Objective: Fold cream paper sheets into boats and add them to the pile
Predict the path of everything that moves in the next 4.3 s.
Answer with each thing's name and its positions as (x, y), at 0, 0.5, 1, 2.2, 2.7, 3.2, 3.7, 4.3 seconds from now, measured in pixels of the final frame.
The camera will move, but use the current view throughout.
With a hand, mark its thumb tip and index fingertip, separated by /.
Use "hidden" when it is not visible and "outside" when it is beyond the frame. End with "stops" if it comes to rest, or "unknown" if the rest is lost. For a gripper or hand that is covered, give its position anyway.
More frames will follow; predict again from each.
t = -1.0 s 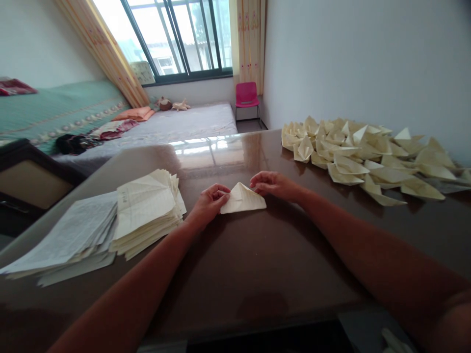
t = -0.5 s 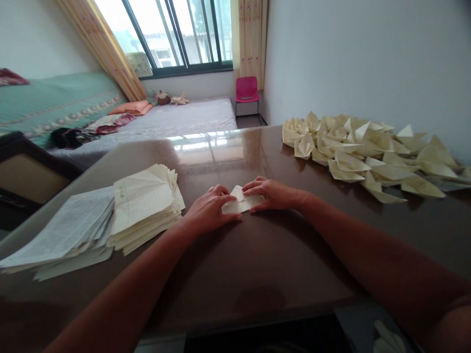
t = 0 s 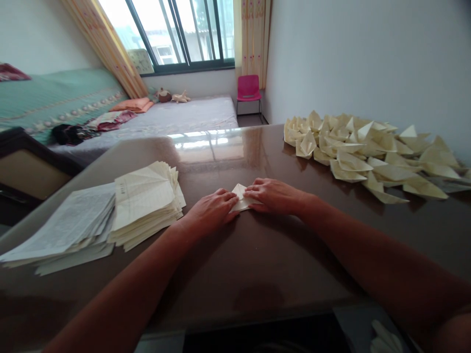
left hand: (239, 211)/(240, 203) (235, 206)/(232, 210) (232, 196)/(232, 197) (239, 207)/(250, 199) (230, 209)/(232, 205) (228, 206)/(230, 206) (228, 207)/(229, 208) (230, 201)/(231, 201)
right hand: (251, 207)/(246, 201) (252, 203)/(247, 204) (251, 192)/(250, 194) (256, 204)/(252, 203) (261, 204)/(257, 206) (267, 182)/(266, 183) (258, 191)/(261, 190) (257, 194)/(259, 193)

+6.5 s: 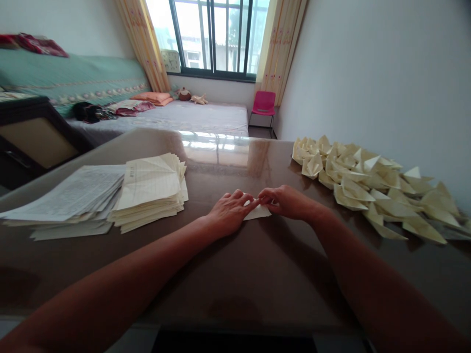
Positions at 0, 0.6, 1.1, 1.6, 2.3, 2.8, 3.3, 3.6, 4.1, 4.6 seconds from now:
folded cream paper sheet: (255, 210) (252, 209) (243, 209) (243, 206) (242, 204) (244, 204) (247, 204) (244, 199) stops
left hand: (247, 213)/(262, 204) (241, 209)/(256, 206) (232, 213)/(224, 206) (233, 209)/(233, 208) (228, 202)/(230, 199) (230, 204)/(235, 204) (230, 209)/(230, 211) (233, 205)/(233, 209) (232, 197)/(235, 197) (232, 197)/(235, 197)
right hand: (268, 206)/(258, 202) (264, 208)/(263, 211) (256, 209)/(261, 214) (255, 209)/(261, 213) (253, 208)/(257, 209) (254, 210)/(257, 210) (255, 221)/(252, 205) (257, 208)/(255, 211) (258, 200)/(253, 198) (257, 200)/(255, 200)

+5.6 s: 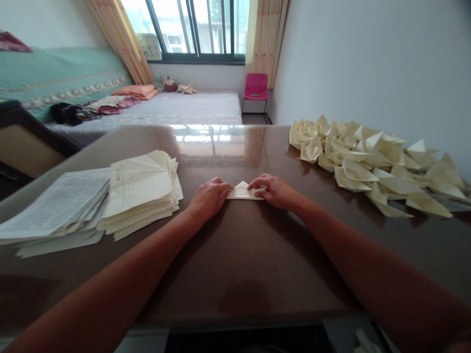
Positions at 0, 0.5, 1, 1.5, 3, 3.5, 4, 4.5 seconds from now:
left hand: (230, 191)/(235, 189) (236, 204)/(247, 195) (236, 206)/(244, 197) (223, 201)/(224, 199) (250, 201)/(254, 195) (243, 194)/(246, 185) (245, 199)/(245, 185) (245, 195)/(245, 190)
right hand: (257, 194)/(249, 191) (257, 193)/(250, 192) (265, 204)/(263, 207) (267, 200)/(265, 204) (263, 187)/(259, 186) (255, 194)/(251, 195) (258, 197)/(255, 192) (255, 197)/(253, 197)

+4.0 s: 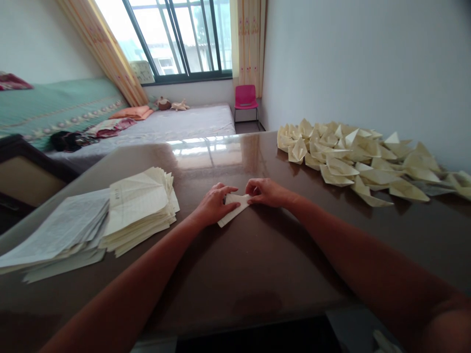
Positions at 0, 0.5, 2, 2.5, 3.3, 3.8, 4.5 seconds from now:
folded cream paper sheet: (235, 206) (235, 205) (238, 185) (236, 189) (238, 199) stops
left hand: (238, 204)/(238, 191) (238, 201)/(238, 197) (225, 188)/(224, 193) (227, 190)/(219, 202) (234, 196)/(222, 210) (238, 201)/(233, 196) (237, 196)/(234, 201)
right hand: (250, 202)/(248, 197) (248, 201)/(246, 202) (249, 186)/(253, 191) (249, 187)/(254, 194) (240, 211)/(229, 186) (236, 208)/(232, 187) (236, 205)/(233, 191)

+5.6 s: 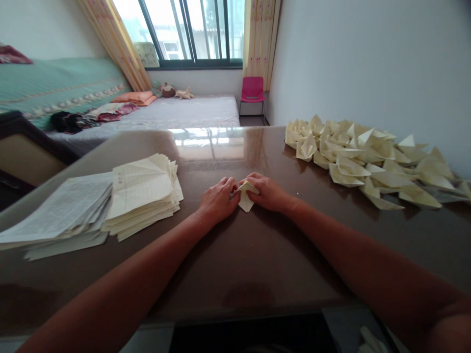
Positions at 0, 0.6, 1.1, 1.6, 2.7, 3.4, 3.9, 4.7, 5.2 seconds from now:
left hand: (239, 193)/(236, 192) (233, 197)/(236, 198) (237, 201)/(238, 203) (235, 204)/(245, 203) (235, 210)/(250, 208) (239, 207)/(246, 205) (240, 204)/(245, 201) (239, 193)/(239, 197) (234, 189)/(238, 185)
right hand: (250, 193)/(240, 187) (257, 199)/(248, 196) (254, 193)/(250, 192) (254, 194)/(251, 196) (255, 194)/(249, 199) (253, 192)/(241, 186) (253, 207)/(247, 200) (250, 190)/(249, 192) (246, 187)/(248, 186)

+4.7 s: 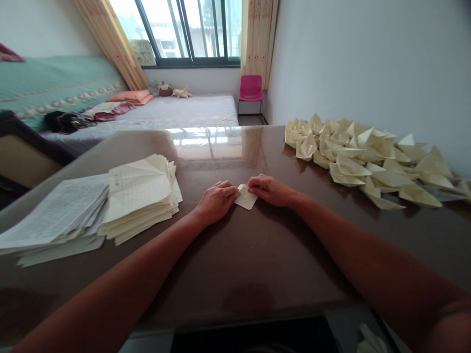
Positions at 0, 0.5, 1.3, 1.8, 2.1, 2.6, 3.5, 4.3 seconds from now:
left hand: (239, 194)/(239, 198) (234, 191)/(237, 186) (231, 205)/(241, 196) (225, 206)/(236, 202) (234, 201)/(231, 205) (234, 192)/(236, 189) (236, 204)/(237, 206) (234, 194)/(240, 183)
right hand: (250, 191)/(249, 193) (246, 188)/(248, 187) (256, 198)/(250, 195) (256, 198)/(255, 200) (247, 194)/(254, 191) (243, 191)/(243, 189) (255, 202)/(248, 201) (247, 192)/(248, 190)

